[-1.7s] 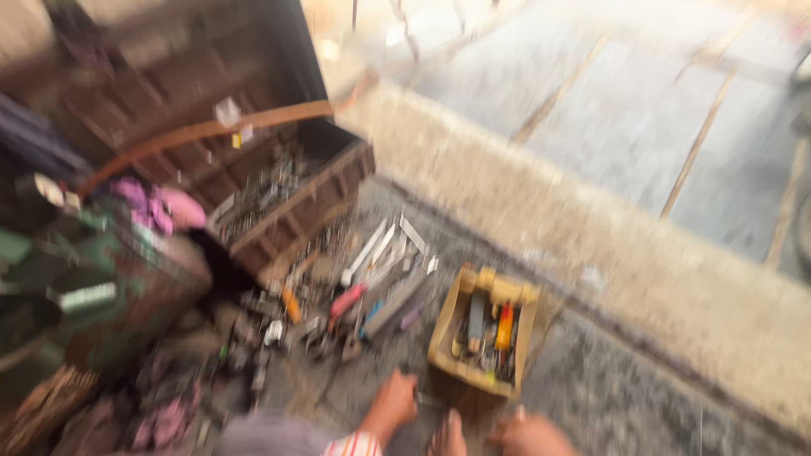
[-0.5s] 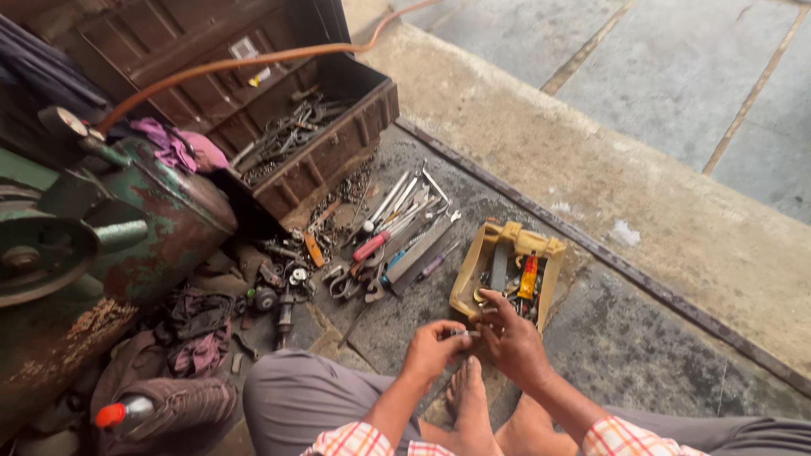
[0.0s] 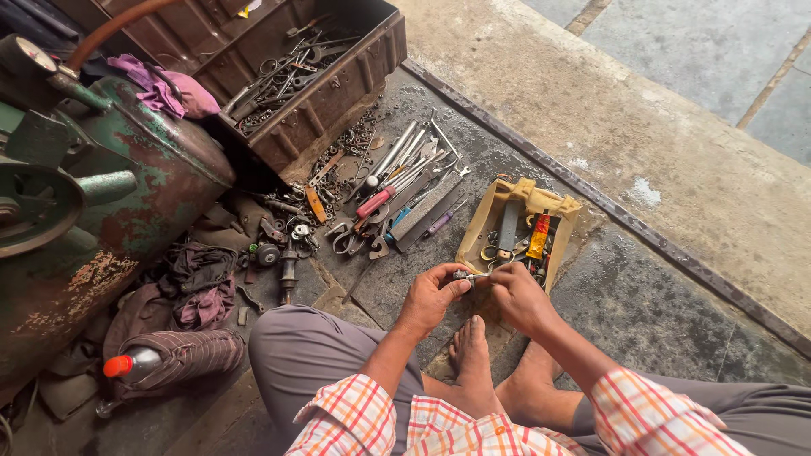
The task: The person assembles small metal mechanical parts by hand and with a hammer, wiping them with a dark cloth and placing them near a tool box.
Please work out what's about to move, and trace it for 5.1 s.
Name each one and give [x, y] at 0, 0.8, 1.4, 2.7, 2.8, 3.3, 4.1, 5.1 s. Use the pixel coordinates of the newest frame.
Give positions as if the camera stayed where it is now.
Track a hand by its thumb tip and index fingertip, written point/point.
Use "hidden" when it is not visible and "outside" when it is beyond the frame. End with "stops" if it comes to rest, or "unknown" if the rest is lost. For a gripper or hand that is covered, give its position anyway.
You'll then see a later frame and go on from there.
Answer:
small dark metal fitting: [459, 275] [466, 239] [488, 218] [472, 247] [478, 247] [493, 256] [494, 258] [502, 276]
L-shaped steel key: [479, 276] [502, 250] [513, 222] [505, 250] [510, 251] [524, 263] [533, 250] [529, 294]
left hand: [468, 284]/[470, 272] [480, 244]/[479, 234] [500, 233]/[499, 220] [487, 253]/[488, 243] [491, 256]/[493, 245] [500, 266]/[501, 251] [503, 270]/[504, 252] [512, 288]/[504, 264]
right hand: [500, 287]/[483, 282] [517, 241]/[504, 236] [531, 226]/[527, 218] [537, 292]/[530, 276] [537, 279]/[532, 262] [558, 259]/[553, 239] [543, 254]/[540, 233] [525, 294]/[513, 268]

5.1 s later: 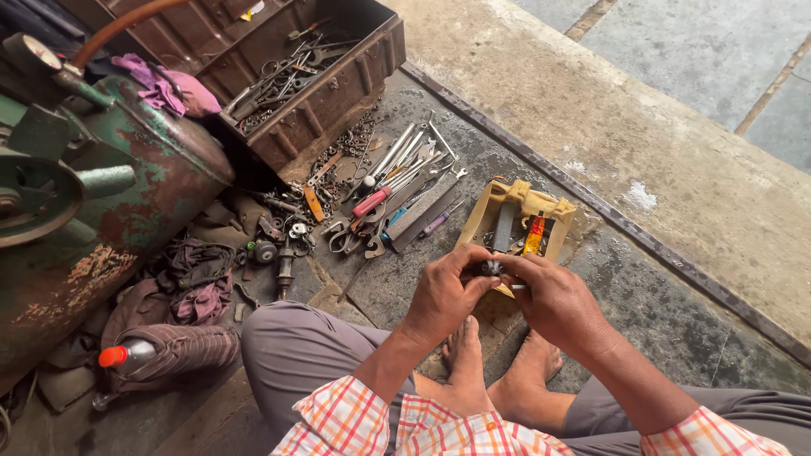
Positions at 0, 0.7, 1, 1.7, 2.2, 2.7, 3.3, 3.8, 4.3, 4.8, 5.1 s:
small dark metal fitting: [488, 267] [492, 272] [488, 270] [488, 275] [490, 281] [486, 281] [489, 282] [483, 279] [483, 282] [465, 278] [475, 288]
L-shaped steel key: [514, 286] [516, 282] [510, 287] [501, 291] [505, 300] [501, 304] [501, 298] [515, 286] [513, 286] [531, 284] [507, 287]
left hand: [497, 279]/[490, 255] [503, 285]/[493, 264] [497, 283]/[488, 266] [492, 287]/[487, 278] [494, 293]/[485, 280] [489, 295]/[482, 280] [490, 295]/[483, 279] [486, 294]/[479, 274] [486, 295]/[479, 279] [473, 288]/[467, 280] [485, 296]/[478, 277]
right hand: [510, 286]/[499, 260] [510, 286]/[511, 271] [510, 289]/[504, 269] [507, 291]/[513, 278] [509, 300]/[505, 272] [508, 302]/[503, 281] [513, 290]/[514, 278] [500, 283]/[508, 277] [499, 288]/[505, 283] [509, 285]/[511, 284] [507, 292]/[501, 273]

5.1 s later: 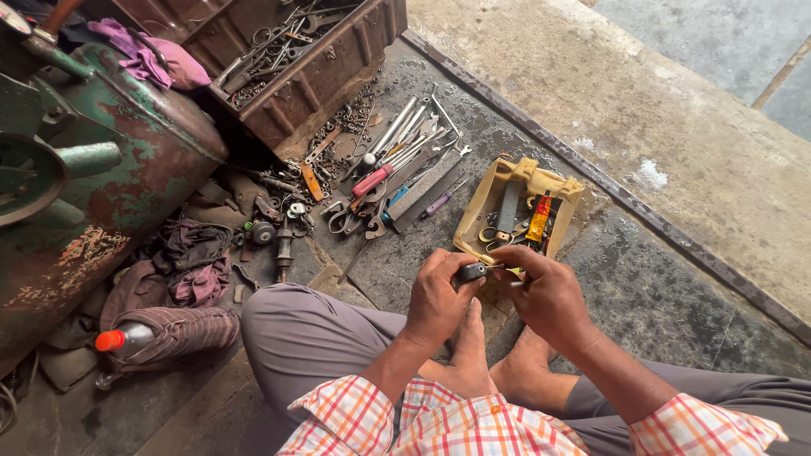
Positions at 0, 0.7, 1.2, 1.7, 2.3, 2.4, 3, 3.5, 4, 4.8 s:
small dark metal fitting: [471, 271] [473, 272] [475, 273] [439, 275] hidden hidden hidden hidden hidden hidden
L-shaped steel key: [504, 270] [503, 283] [510, 270] [510, 272] [486, 318] [485, 315] [461, 295] [488, 279] [508, 266] [471, 226]
left hand: [482, 280]/[474, 260] [479, 276]/[475, 257] [477, 281]/[475, 263] [449, 283]/[445, 264] [236, 431]/[230, 429] [249, 438]/[245, 436] [441, 299]/[434, 279] [476, 303]/[463, 281] [468, 284]/[460, 278] [409, 207]/[401, 191]
right hand: [504, 275]/[499, 256] [493, 272]/[502, 269] [490, 259]/[503, 274] [501, 273]/[507, 280] [485, 314]/[489, 309] [485, 319]/[492, 314] [462, 294]/[465, 299] [495, 273]/[505, 281] [502, 265]/[510, 259] [471, 229]/[470, 219]

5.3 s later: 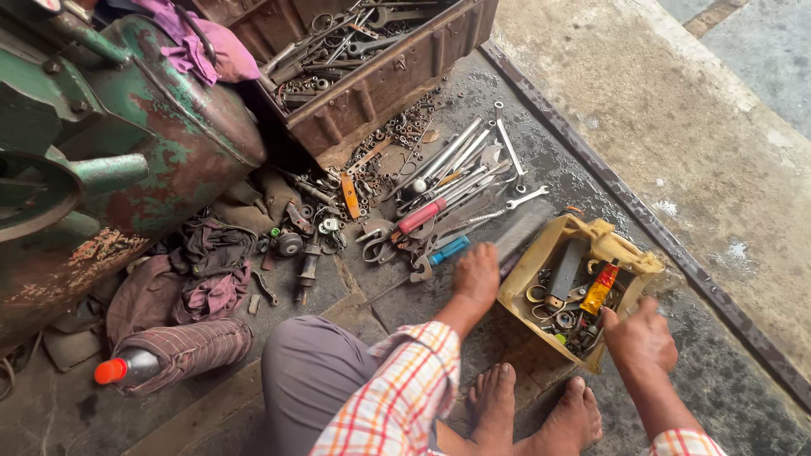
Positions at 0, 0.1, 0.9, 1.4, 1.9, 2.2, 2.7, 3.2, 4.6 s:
L-shaped steel key: [568, 315] [576, 317] [632, 331] [639, 323] [639, 325] [639, 329] [581, 335] [517, 341] hidden
metal hub with axle: [309, 266] [309, 266] [309, 266] [309, 266] [309, 266] [309, 266] [307, 262] [305, 258] [428, 347]
yellow plastic parts box: [579, 290] [586, 287] [594, 299] [599, 288] [601, 291] [602, 294] [598, 303] stops
flat steel file: [521, 229] [537, 226] [530, 238] stops
left hand: [490, 257]/[488, 246] [503, 252]/[502, 243] [472, 245]/[478, 215] [401, 233]/[373, 210] [401, 250]/[385, 233] [404, 249]/[383, 227] [323, 249]/[316, 247] [319, 269]/[308, 266] [451, 359]/[453, 333]
right hand: [604, 312]/[644, 302] [607, 315]/[647, 312] [613, 322]/[652, 320] [618, 310]/[658, 317] [613, 317]/[658, 327] [614, 320]/[652, 338] [624, 303]/[643, 307] [516, 346]/[516, 333] [482, 372]/[478, 363]

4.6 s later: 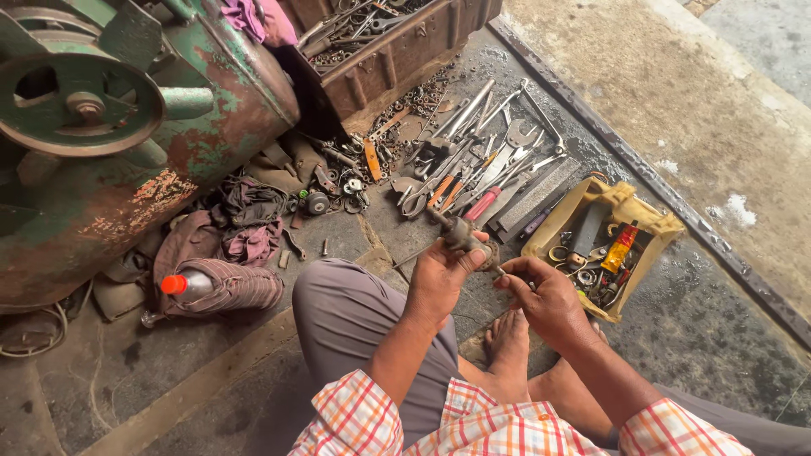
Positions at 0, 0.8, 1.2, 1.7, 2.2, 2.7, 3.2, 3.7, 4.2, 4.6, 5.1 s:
metal hub with axle: [464, 238] [466, 248] [467, 249] [457, 237] [455, 235] [462, 237] [457, 258] [464, 272] [463, 254] [455, 256] [455, 256]
small steel bolt: [324, 247] [324, 247] [324, 247] [324, 247] [324, 247] [324, 247] [324, 247] [324, 247] [316, 235] [311, 227] hidden
left hand: [482, 255]/[482, 236] [452, 244]/[470, 245] [450, 242]/[471, 248] [456, 239]/[460, 238] [459, 240]/[457, 238] [478, 249]/[472, 242] [464, 275]/[448, 271] [408, 293]/[401, 293] [331, 242]/[318, 235] [321, 240]/[321, 238] [316, 229]/[300, 214]
right hand: [506, 277]/[501, 273] [497, 274]/[506, 263] [494, 271]/[502, 261] [507, 264]/[509, 259] [503, 266]/[506, 259] [508, 267]/[508, 252] [463, 271]/[462, 266] [456, 277]/[465, 270] [465, 266]/[475, 258] [457, 267]/[469, 260] [456, 269]/[470, 262]

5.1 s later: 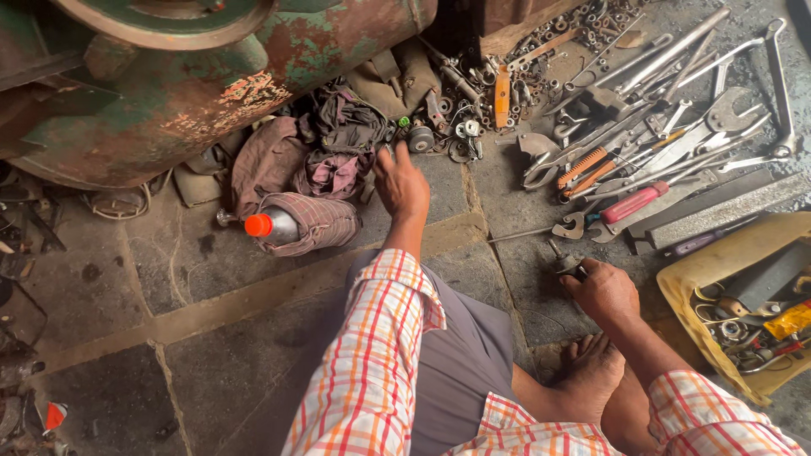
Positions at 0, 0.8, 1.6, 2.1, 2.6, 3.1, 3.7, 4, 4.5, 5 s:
L-shaped steel key: hidden hidden hidden hidden hidden [618, 364] [634, 347] [621, 348] [615, 337] [626, 330]
round dark metal roller: [421, 139] [437, 157] [552, 308] [550, 327] [547, 319] [561, 296] [568, 304] [562, 297] [556, 289] [567, 295]
left hand: [412, 172]/[399, 148] [442, 168]/[425, 148] [582, 336]/[583, 317] [576, 350]/[584, 330] [568, 332]/[582, 328] [577, 317]/[580, 323] [583, 325]/[584, 331] [578, 321]/[581, 327] [574, 314]/[576, 319] [577, 314]/[579, 320]
right hand: [563, 279]/[582, 275] [555, 269]/[574, 264] [592, 318]/[594, 317] [585, 352]/[589, 341] [581, 363]/[592, 366] [595, 353]/[606, 352] [604, 344]/[610, 340] [598, 344]/[606, 343] [594, 339]/[600, 334] [596, 332]/[601, 328]

